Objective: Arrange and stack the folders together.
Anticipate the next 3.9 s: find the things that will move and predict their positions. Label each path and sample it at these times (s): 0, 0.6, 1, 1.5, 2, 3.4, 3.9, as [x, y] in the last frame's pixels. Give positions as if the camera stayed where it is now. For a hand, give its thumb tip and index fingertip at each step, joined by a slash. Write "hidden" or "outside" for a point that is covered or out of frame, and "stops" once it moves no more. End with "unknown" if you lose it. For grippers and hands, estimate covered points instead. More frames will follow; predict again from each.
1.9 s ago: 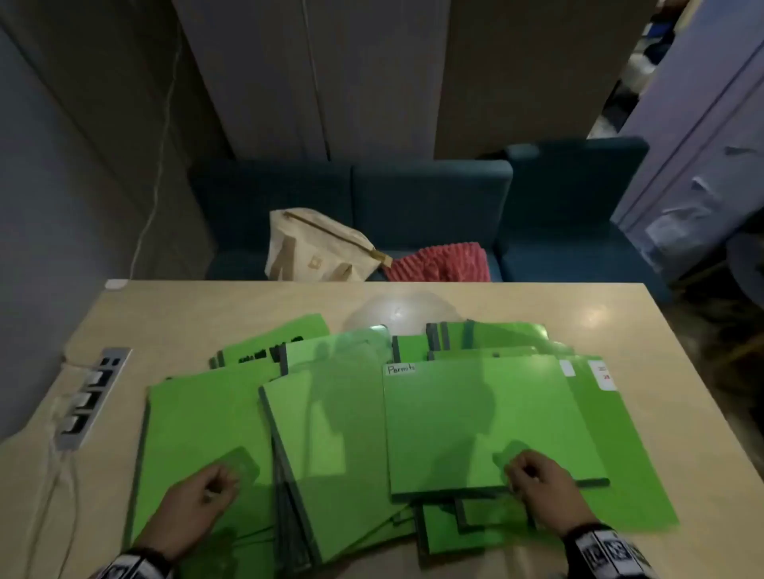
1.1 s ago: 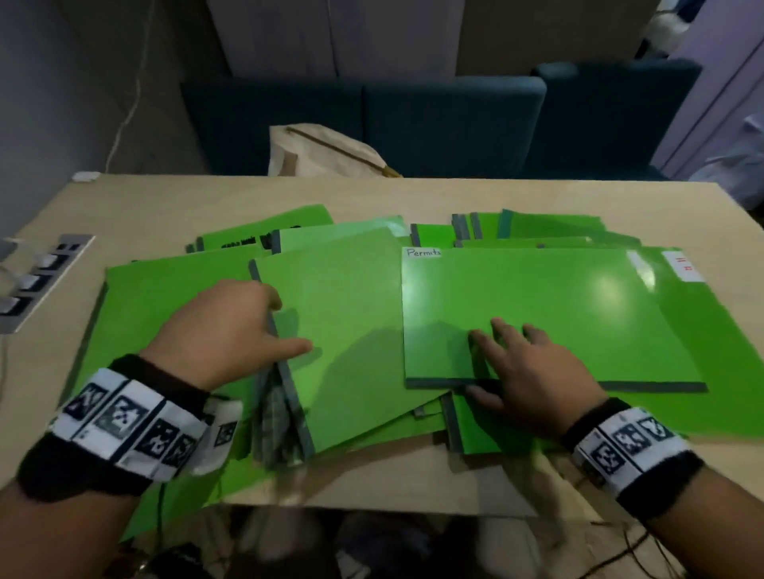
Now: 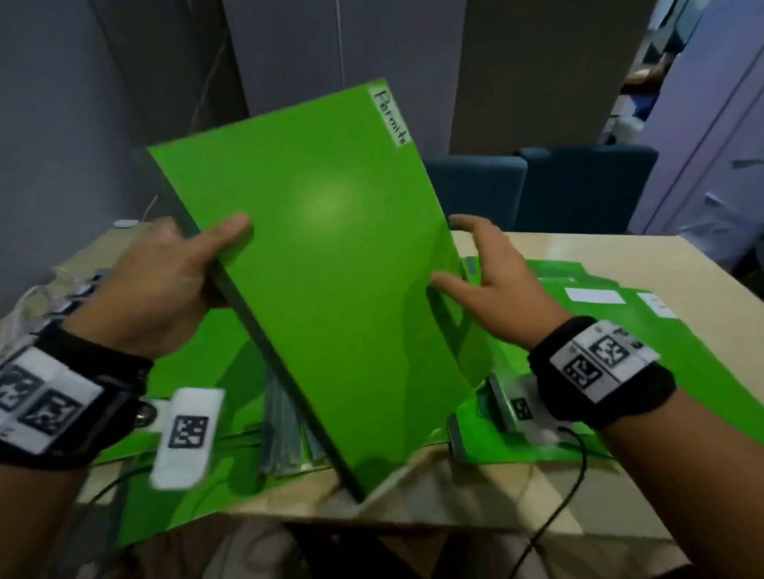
green folder labelled Permits: [334, 281] [421, 183] [427, 190] [439, 191] [440, 191] [433, 201] [406, 104]
green folder labelled SECURITY: hidden hidden hidden hidden hidden [205, 247] [384, 250]
plain green folder with dark spine: [215, 364] [215, 364] [202, 364] [206, 358] [174, 350] [137, 328] [137, 328]
left hand: [252, 211]/[239, 227] [268, 201]/[272, 211] [165, 362]/[127, 331] [178, 362]/[160, 313] [273, 357]/[265, 368] [66, 184]/[69, 188] [291, 252]/[287, 248]
right hand: [430, 276]/[448, 224] [488, 201]/[491, 174] [478, 223]/[473, 205] [476, 231]/[481, 205] [482, 235]/[485, 211] [478, 226]/[474, 203] [451, 234]/[458, 220]

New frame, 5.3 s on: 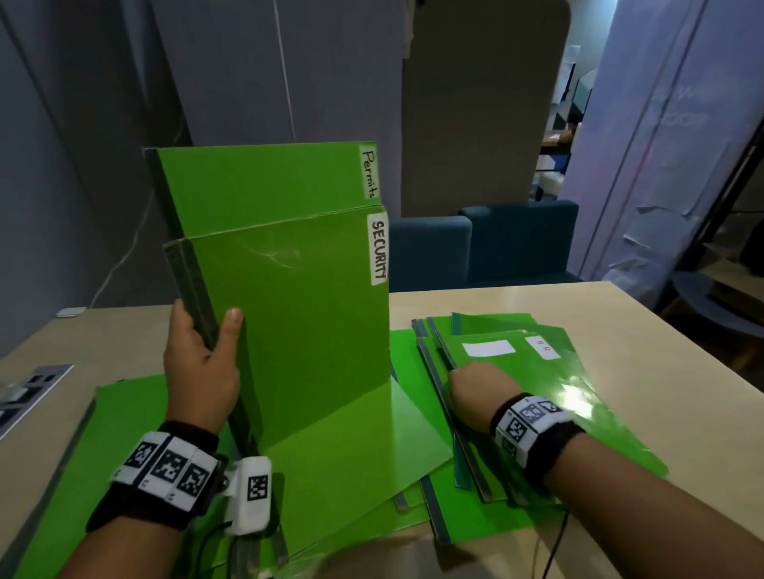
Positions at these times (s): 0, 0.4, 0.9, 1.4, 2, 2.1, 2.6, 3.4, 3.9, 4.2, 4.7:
green folder labelled Permits: [275, 191] [273, 189] [264, 189] [261, 176] [337, 155] [337, 151] [313, 187] [277, 188] [266, 189] stops
green folder labelled SECURITY: [298, 322] [301, 321] [272, 325] [259, 230] [451, 234] [450, 230] hidden hidden hidden hidden hidden
green folder labelled H.R: [549, 394] [528, 381] [356, 310] [285, 307] [319, 305] [318, 299] [304, 316] [298, 325] [280, 319] stops
green folder with teal spine: [495, 322] [495, 322] [495, 322] [495, 322] [495, 322] [495, 322] [495, 322] [520, 408] [524, 390] [492, 409] [485, 417]
left hand: [238, 307]/[227, 309] [239, 309]/[219, 304] [239, 316]/[225, 289] [211, 312]/[256, 308] [257, 295]/[261, 273] [255, 285]/[247, 255] [254, 292]/[239, 271] [244, 297]/[226, 276] [239, 294]/[225, 278] stops
right hand: [455, 387]/[468, 401] [445, 370]/[435, 343] [328, 367]/[326, 295] [246, 408]/[251, 376] [414, 257]/[413, 244] [415, 262]/[412, 243] [400, 277]/[394, 260] [441, 364]/[460, 344] [437, 411]/[462, 361] [439, 401]/[457, 378] [489, 412]/[547, 393]

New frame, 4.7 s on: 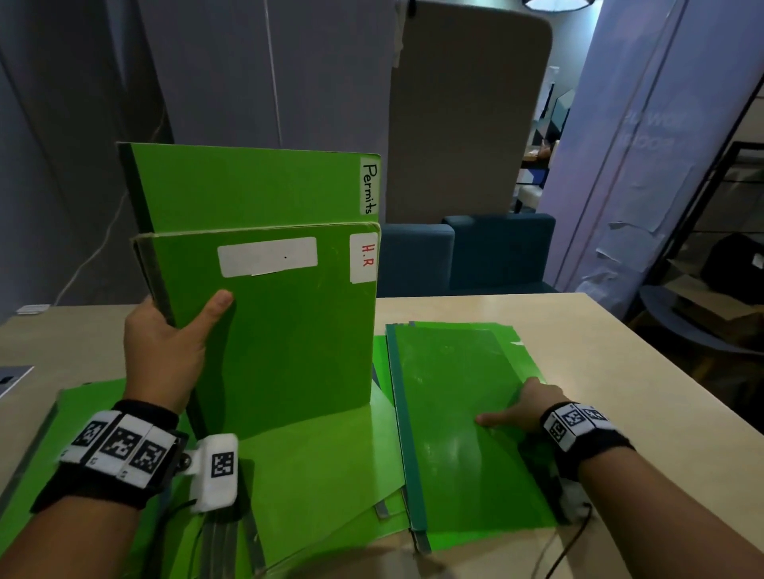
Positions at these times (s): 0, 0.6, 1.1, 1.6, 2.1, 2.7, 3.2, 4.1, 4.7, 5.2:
green folder labelled Permits: [257, 191] [273, 199] [275, 196] [294, 199] [305, 210] [296, 202] [297, 203] [294, 194] [297, 194] [310, 200]
green folder labelled H.R: [272, 325] [283, 340] [285, 338] [298, 344] [310, 348] [307, 343] [306, 345] [295, 338] hidden hidden
green folder with teal spine: [466, 424] [491, 223] [420, 264] hidden hidden hidden hidden hidden hidden hidden
green folder with torn edge: [516, 349] [516, 349] [516, 349] [516, 349] [516, 349] [516, 349] [496, 364] [404, 330] [311, 338] [315, 348]
left hand: [220, 294]/[207, 279] [221, 307]/[210, 280] [226, 303]/[213, 283] [234, 307]/[213, 279] [242, 320]/[234, 294] [241, 312]/[231, 288] [241, 313]/[230, 290] [245, 304]/[229, 286] [246, 309]/[232, 286] [238, 311]/[235, 290]
right hand: [470, 419]/[526, 401] [547, 252]/[548, 237] [419, 317]/[408, 301] [399, 309]/[375, 289] [396, 314]/[385, 283] [405, 413]/[445, 370] [443, 379]/[447, 364] [351, 436]/[360, 367] [252, 452]/[252, 395] [365, 286]/[376, 271]

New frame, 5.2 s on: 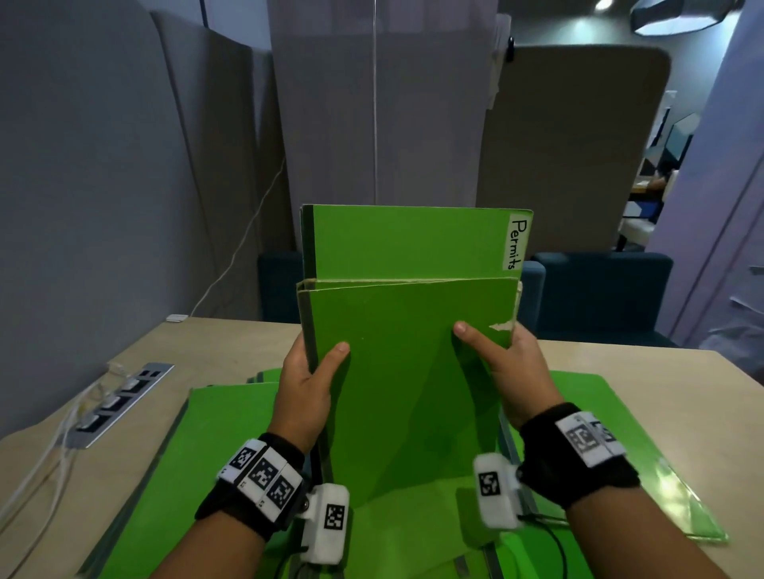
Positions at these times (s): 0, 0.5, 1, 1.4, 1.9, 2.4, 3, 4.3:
green folder labelled Permits: [414, 244] [422, 247] [418, 246] [412, 245] [413, 245] [410, 243] [408, 240] [432, 246]
green folder with torn edge: [408, 382] [430, 379] [428, 381] [420, 382] [410, 384] [407, 382] [368, 380] hidden
green folder with small white chip: [639, 454] [639, 454] [639, 454] [639, 454] [601, 441] [587, 374] [483, 388] [473, 399]
left hand: [343, 340]/[341, 320] [336, 344]/[345, 333] [355, 294]/[347, 292] [353, 292]/[343, 287] [352, 292]/[344, 284] [354, 289]/[345, 287] [351, 292]/[345, 289] [394, 333]/[366, 306]
right hand: [461, 328]/[470, 312] [474, 340]/[472, 331] [476, 360]/[472, 353] [498, 468]/[538, 429] [536, 447]/[518, 399] [639, 454]/[618, 407] [425, 503]/[429, 419] [487, 359]/[494, 336]

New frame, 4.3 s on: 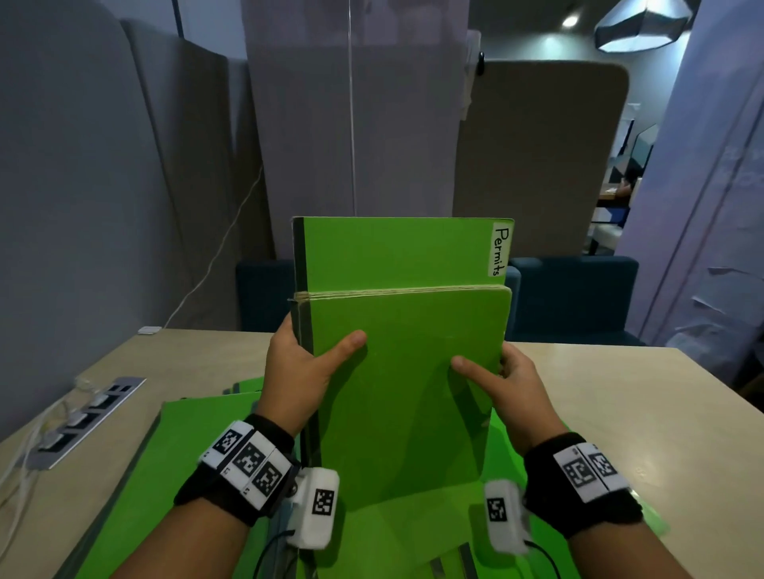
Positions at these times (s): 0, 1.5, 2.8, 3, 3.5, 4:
green folder labelled Permits: [401, 253] [291, 243] [353, 249] [375, 260] [376, 261] [392, 256]
green folder with small white chip: [400, 394] [312, 374] [351, 404] [378, 410] [380, 403] [385, 372]
tall bright green folder: [507, 460] [507, 460] [576, 401] [565, 302] [439, 216] hidden
left hand: [364, 339]/[337, 313] [268, 332]/[248, 320] [308, 342]/[291, 323] [323, 355]/[311, 334] [322, 356]/[295, 319] [334, 340]/[313, 311]
right hand: [456, 362]/[464, 339] [470, 473]/[490, 442] [647, 363]/[641, 356] [648, 286]/[647, 279] [481, 371]/[451, 363] [485, 333]/[468, 314]

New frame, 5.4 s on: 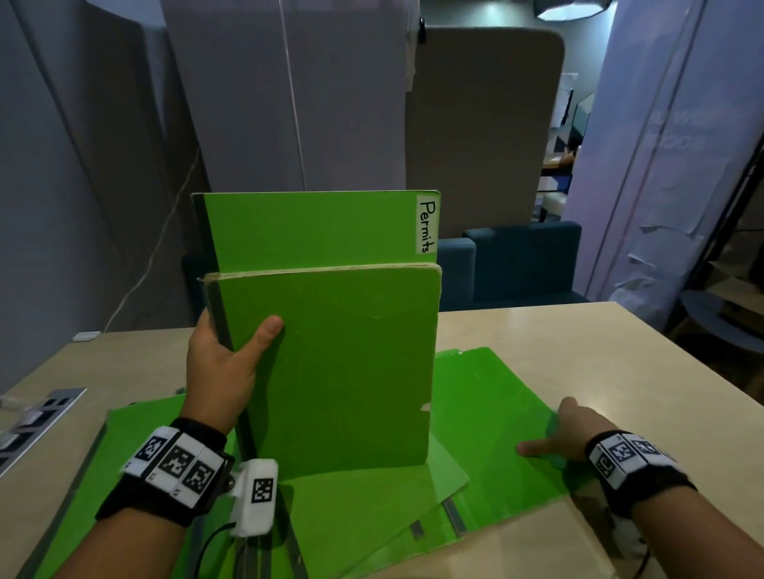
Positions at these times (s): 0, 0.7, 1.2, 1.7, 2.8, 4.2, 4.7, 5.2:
green folder labelled Permits: [320, 232] [324, 230] [329, 231] [321, 229] [355, 227] hidden outside outside
green folder with frayed top edge: [495, 436] [590, 292] [543, 306] [479, 326] [348, 359] hidden [44, 391] [27, 393]
pale green folder with grey spine: [364, 507] [364, 507] [364, 507] [364, 507] [364, 507] [337, 467] [325, 467] [410, 413]
left hand: [277, 320]/[257, 299] [278, 318]/[257, 295] [279, 320]/[257, 298] [281, 318]/[258, 298] [292, 321]/[273, 307] unknown
right hand: [511, 454]/[558, 425] [627, 346]/[638, 318] unknown

